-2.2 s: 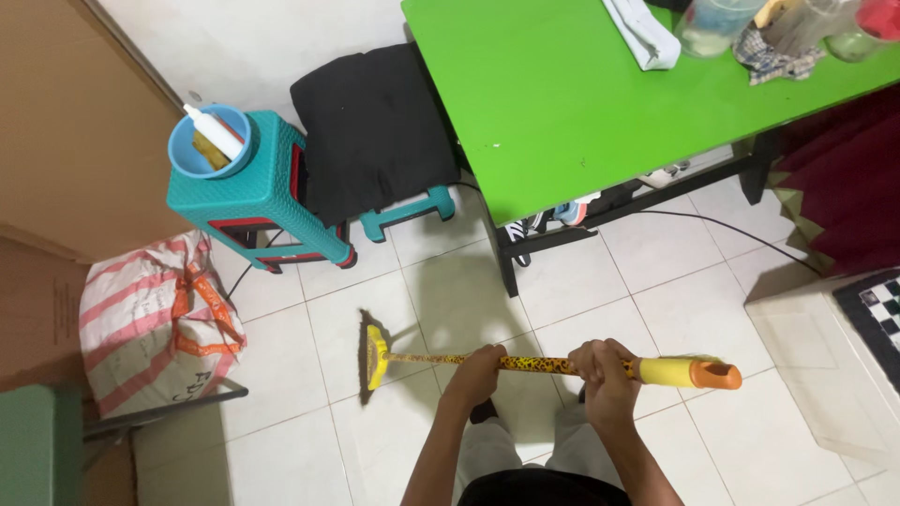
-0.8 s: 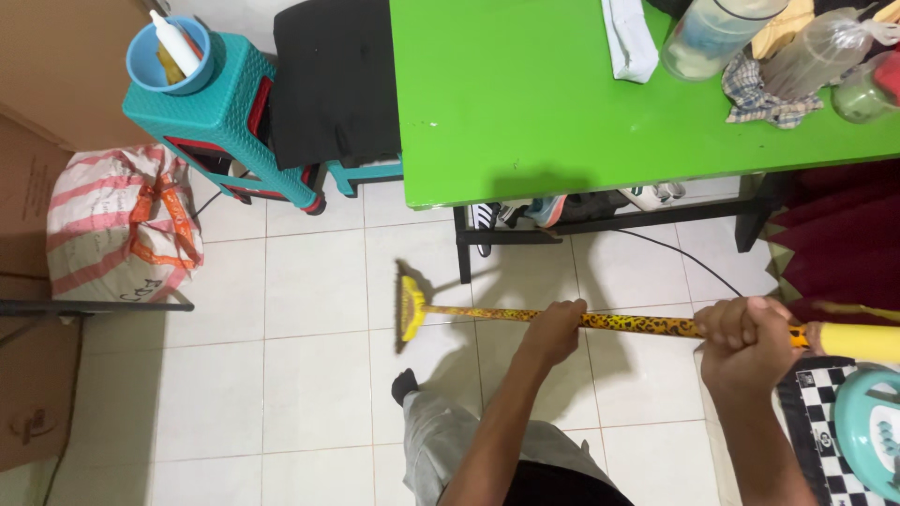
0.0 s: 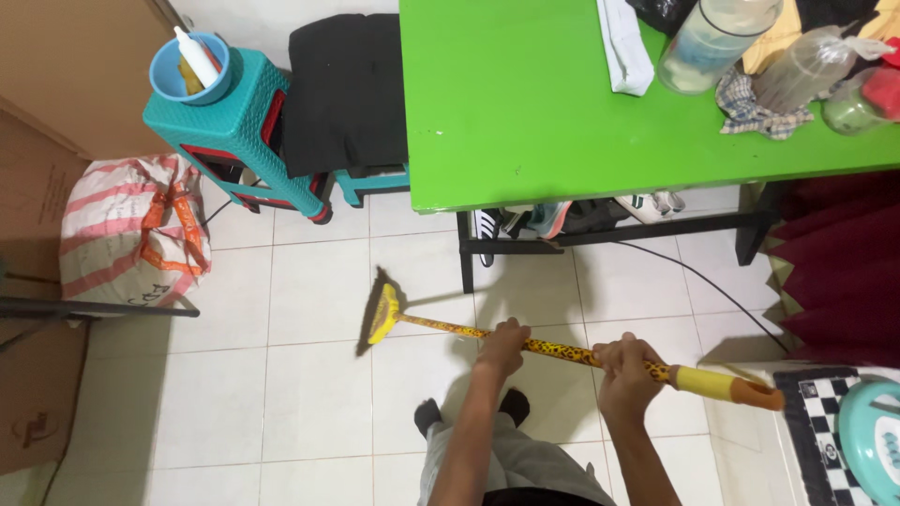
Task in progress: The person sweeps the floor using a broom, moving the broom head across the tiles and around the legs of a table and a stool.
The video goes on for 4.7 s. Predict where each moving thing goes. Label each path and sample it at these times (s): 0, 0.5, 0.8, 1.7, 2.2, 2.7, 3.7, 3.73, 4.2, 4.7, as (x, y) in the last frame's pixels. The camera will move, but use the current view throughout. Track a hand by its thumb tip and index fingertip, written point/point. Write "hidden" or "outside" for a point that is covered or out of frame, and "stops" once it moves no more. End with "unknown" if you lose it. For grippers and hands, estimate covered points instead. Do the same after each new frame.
yellow broom with leopard-print handle: (555, 350) (620, 418) (614, 443) (482, 431) (563, 475) (511, 447) (508, 388) (515, 387) (692, 384) (707, 380)
left hand: (511, 351)/(523, 340) (581, 405)/(586, 400) (579, 426)/(583, 422) (452, 415)/(459, 407) (541, 443)/(546, 441) (481, 428)/(486, 419) (470, 382)/(476, 375) (477, 381)/(483, 373) (636, 381)/(642, 375) (646, 377)/(655, 367)
right hand: (627, 336)/(626, 367) (739, 436)/(735, 473) (756, 484)/outside (546, 443)/(548, 479) outside (618, 465)/(615, 489) (570, 379)/(571, 416) (581, 377)/(580, 413) (828, 380)/(829, 421) (873, 373)/(882, 410)

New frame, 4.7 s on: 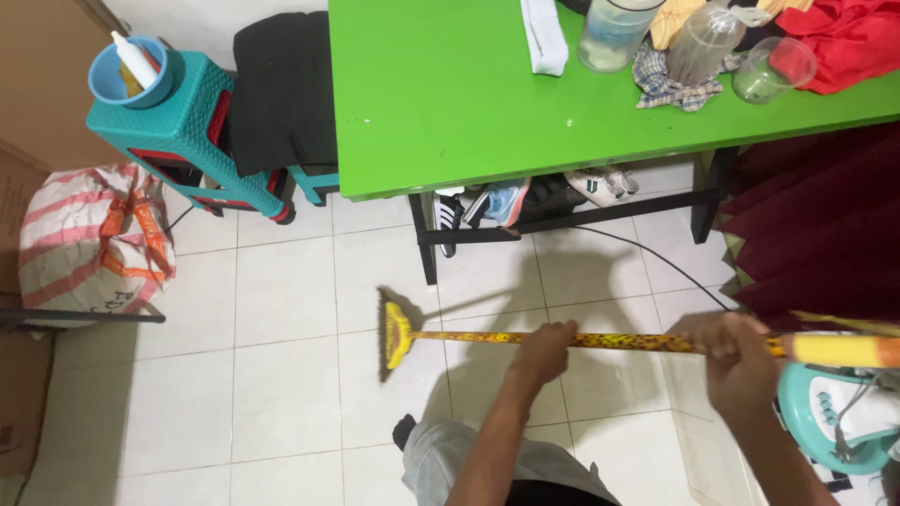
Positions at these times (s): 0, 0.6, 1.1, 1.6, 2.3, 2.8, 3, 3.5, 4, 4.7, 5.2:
yellow broom with leopard-print handle: (605, 342) (531, 346) (554, 344) (544, 344) (624, 353) (544, 361) (527, 361) (562, 369) (484, 377) (524, 368) (506, 379)
left hand: (560, 346)/(569, 336) (489, 353)/(500, 339) (512, 351)/(520, 339) (500, 358)/(513, 342) (581, 351)/(588, 350) (497, 369)/(512, 353) (483, 371)/(498, 352) (533, 367)/(534, 362) (455, 378)/(461, 372) (495, 369)/(497, 362) (477, 376)/(480, 368)
right hand: (731, 320)/(739, 354) (606, 327)/(608, 355) (643, 316)/(647, 350) (617, 321)/(624, 350) (765, 338)/(768, 374) (636, 333)/(641, 362) (603, 339)/(605, 369) (670, 361)/(682, 412) (557, 359)/(559, 394) (625, 351)/(631, 392) (582, 363)/(580, 397)

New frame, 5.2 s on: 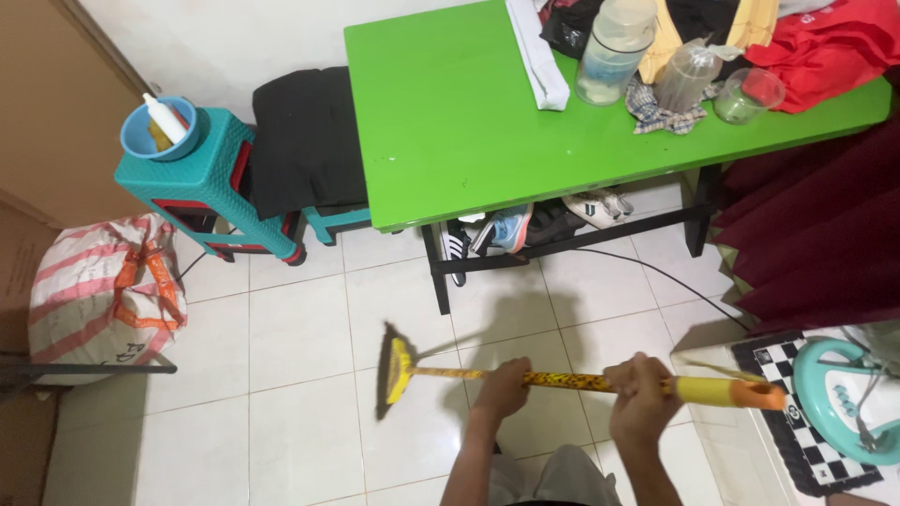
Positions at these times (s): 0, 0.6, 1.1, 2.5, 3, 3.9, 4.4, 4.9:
yellow broom with leopard-print handle: (558, 381) (598, 368) (617, 360) (670, 342) (592, 367) (555, 351) (594, 353) (546, 369)
left hand: (523, 383)/(525, 375) (552, 372)/(558, 365) (566, 372)/(576, 358) (621, 356)/(626, 345) (544, 377)/(556, 363) (510, 367)/(522, 352) (555, 365)/(559, 356) (505, 380)/(513, 371)
right hand: (637, 356)/(640, 387) (702, 343)/(710, 376) (702, 333)/(704, 362) (768, 304)/(786, 329) (671, 332)/(680, 362) (631, 302)/(642, 330) (684, 306)/(696, 338) (619, 330)/(622, 356)

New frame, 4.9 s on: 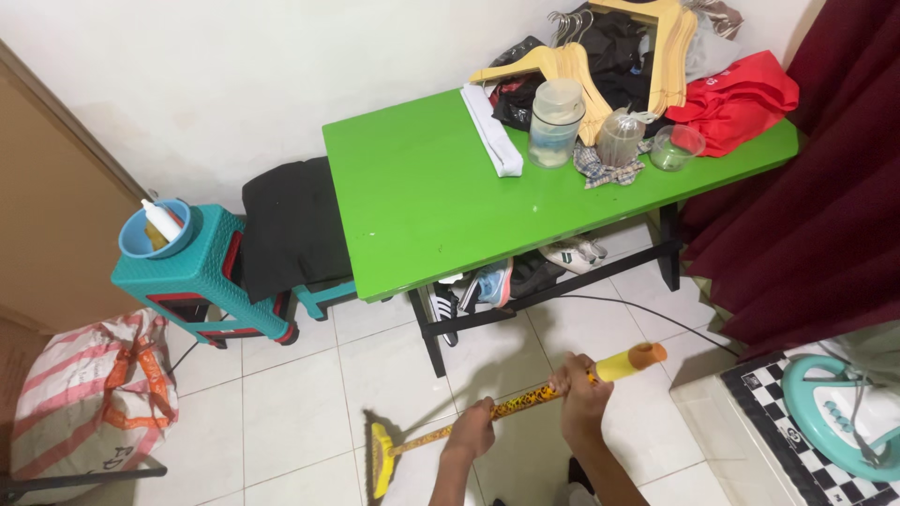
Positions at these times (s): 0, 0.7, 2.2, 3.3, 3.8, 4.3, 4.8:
yellow broom with leopard-print handle: (516, 403) (553, 390) (605, 338) (645, 314) (617, 335) (651, 321) (609, 339)
left hand: (485, 423)/(491, 413) (520, 405)/(522, 399) (563, 360)/(568, 350) (599, 345)/(599, 334) (571, 369)/(571, 357) (608, 349)/(605, 338) (571, 366)/(569, 356)
right hand: (568, 355)/(574, 377) (625, 336)/(630, 363) (667, 285)/(667, 308) (712, 252)/(722, 273) (682, 274)/(690, 295) (715, 264)/(718, 282) (665, 281)/(676, 300)

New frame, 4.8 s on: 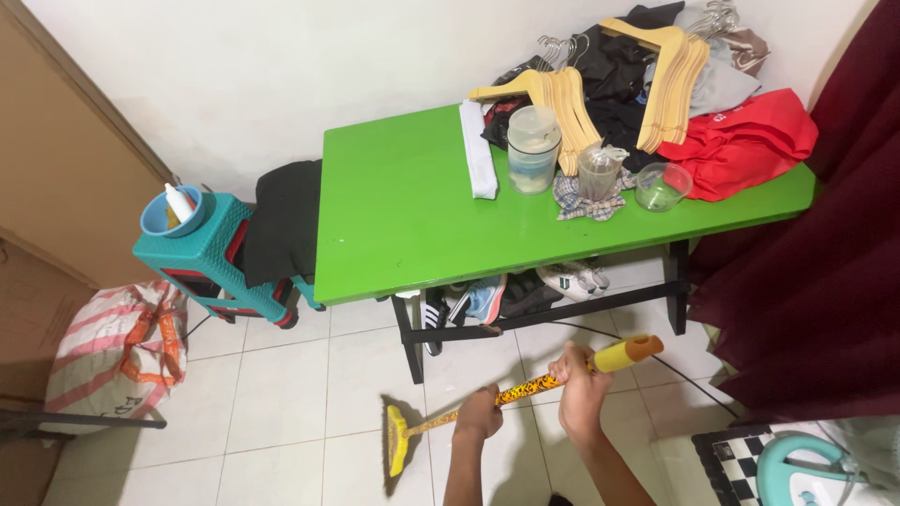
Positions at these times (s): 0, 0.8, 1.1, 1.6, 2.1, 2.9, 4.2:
yellow broom with leopard-print handle: (520, 391) (512, 376) (533, 373) (521, 379) (550, 383) (548, 387) (515, 387)
left hand: (493, 408)/(495, 397) (482, 398)/(488, 387) (505, 393)/(512, 380) (487, 397)/(494, 388) (519, 400)/(524, 385) (519, 404)/(524, 392) (482, 403)/(489, 394)
right hand: (567, 345)/(573, 367) (556, 325)/(561, 347) (581, 323)/(583, 344) (577, 334)/(576, 346) (607, 340)/(610, 363) (603, 342)/(601, 357) (568, 339)/(571, 360)

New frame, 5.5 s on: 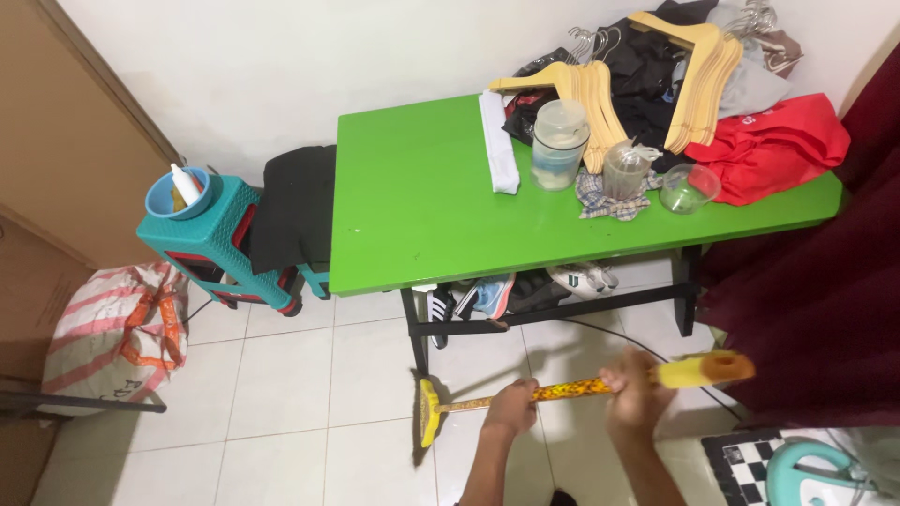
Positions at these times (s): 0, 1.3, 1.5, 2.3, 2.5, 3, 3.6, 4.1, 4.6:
yellow broom with leopard-print handle: (564, 389) (490, 396) (477, 397) (584, 371) (593, 359) (613, 365) (647, 339) (687, 335) (663, 337)
left hand: (528, 404)/(534, 395) (466, 404)/(475, 399) (449, 410)/(457, 399) (546, 388)/(552, 376) (549, 381)/(557, 369) (570, 379)/(575, 373) (604, 362)/(607, 351) (639, 352)/(643, 342) (607, 352)/(614, 346)
right hand: (629, 351)/(632, 368) (566, 354)/(565, 383) (542, 359)/(542, 384) (657, 325)/(660, 350) (669, 309)/(679, 334) (680, 319)/(689, 345) (732, 287)/(736, 294) (780, 290)/(790, 309) (758, 293)/(766, 308)

